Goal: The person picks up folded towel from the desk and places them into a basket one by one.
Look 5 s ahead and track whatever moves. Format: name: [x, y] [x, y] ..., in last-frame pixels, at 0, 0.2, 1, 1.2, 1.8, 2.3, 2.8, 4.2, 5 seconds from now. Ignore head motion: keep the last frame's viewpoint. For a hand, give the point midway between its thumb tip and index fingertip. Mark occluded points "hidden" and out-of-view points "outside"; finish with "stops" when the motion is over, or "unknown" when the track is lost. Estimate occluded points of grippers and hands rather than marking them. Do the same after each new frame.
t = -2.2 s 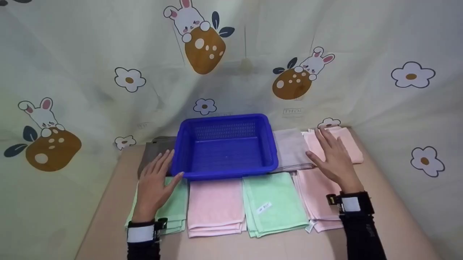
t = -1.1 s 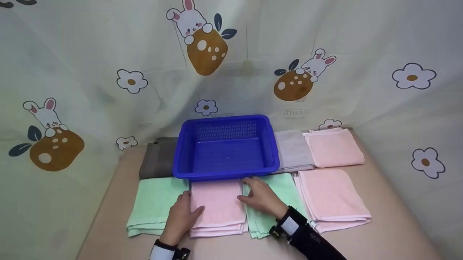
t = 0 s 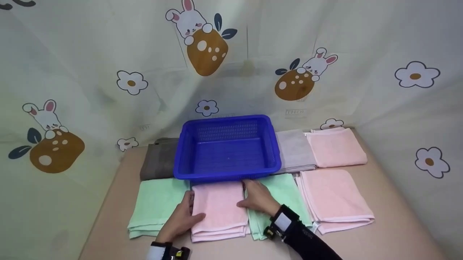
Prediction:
folded pink towel: [219, 210] [219, 210] [220, 210] [218, 210] [212, 200] [211, 169] [209, 142] [217, 146] [224, 155]
left hand: [199, 205] [197, 205] [198, 207] [197, 206] [190, 195] [184, 167] [187, 143] [197, 150] [206, 162]
right hand: [236, 195] [234, 196] [232, 197] [232, 198] [231, 190] [230, 163] [225, 133] [231, 134] [236, 148]

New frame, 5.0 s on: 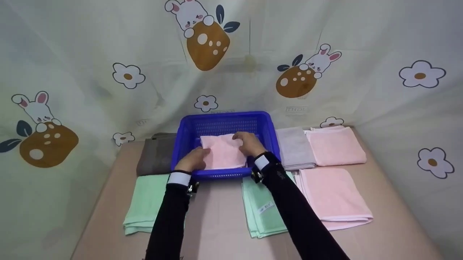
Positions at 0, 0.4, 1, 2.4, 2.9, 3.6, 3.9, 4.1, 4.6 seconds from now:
folded plain green towel: [145, 203] [145, 203] [145, 203] [145, 203] [145, 203] [161, 200] [163, 201] [168, 205] [175, 213]
left hand: [203, 159] [205, 161] [204, 162] [205, 146] [151, 165] [135, 197] [136, 204] [140, 207] [144, 217]
right hand: [235, 145] [237, 151] [239, 153] [229, 150] [226, 163] [229, 173] stops

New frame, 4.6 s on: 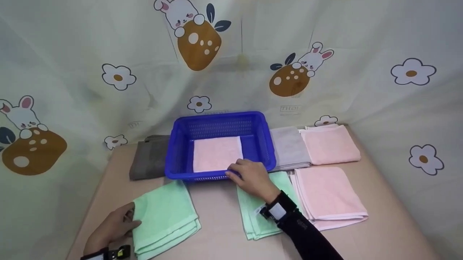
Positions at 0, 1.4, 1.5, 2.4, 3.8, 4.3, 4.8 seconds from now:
folded plain green towel: [165, 217] [208, 218] [209, 218] [208, 218] [206, 221] [207, 188] [213, 154]
left hand: [138, 222] [181, 214] [180, 214] [181, 214] [178, 204] [174, 179] [179, 147]
right hand: [224, 175] [224, 175] [224, 175] [215, 194] [218, 200] [223, 172] [227, 138]

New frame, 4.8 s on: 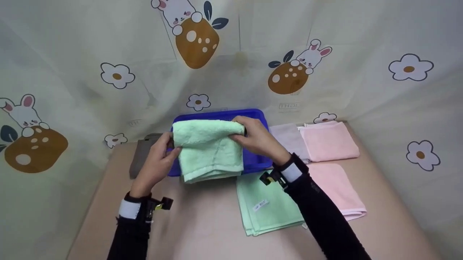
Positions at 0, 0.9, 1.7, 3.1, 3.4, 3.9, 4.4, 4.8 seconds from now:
folded plain green towel: [209, 149] [212, 140] [216, 144] stops
left hand: [178, 145] [184, 134] [189, 138] [196, 159] [196, 159] [198, 155] [200, 162] [206, 170]
right hand: [226, 136] [226, 126] [227, 132] [227, 143] [228, 143] [228, 141] [228, 138] [226, 131]

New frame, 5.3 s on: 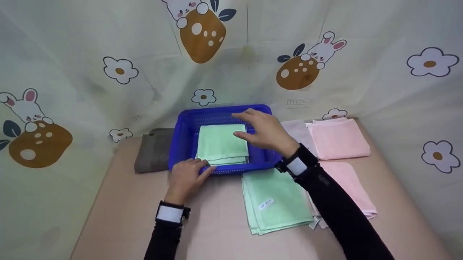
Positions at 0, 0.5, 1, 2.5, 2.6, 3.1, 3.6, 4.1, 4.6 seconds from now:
folded green towel with white label: [276, 201] [276, 201] [276, 201] [252, 208] [248, 210] [234, 215] [230, 216] stops
left hand: [209, 169] [209, 169] [209, 170] [209, 169] [209, 169] [210, 169] [209, 169] [210, 182] [207, 209]
right hand: [230, 128] [275, 142] [290, 162] [263, 188] [259, 188] [247, 193] [242, 195] stops

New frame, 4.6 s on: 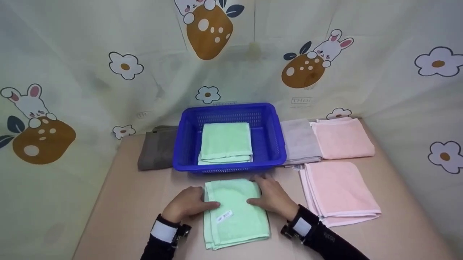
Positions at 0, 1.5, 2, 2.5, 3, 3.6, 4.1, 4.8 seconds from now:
folded green towel with white label: [236, 213] [236, 213] [230, 175] [225, 138] [222, 132] [225, 141] stops
left hand: [210, 207] [209, 208] [202, 169] [199, 133] [199, 125] [200, 132] [205, 140] [208, 145]
right hand: [246, 193] [246, 190] [243, 156] [240, 120] [237, 114] [236, 131] [235, 134] [237, 136]

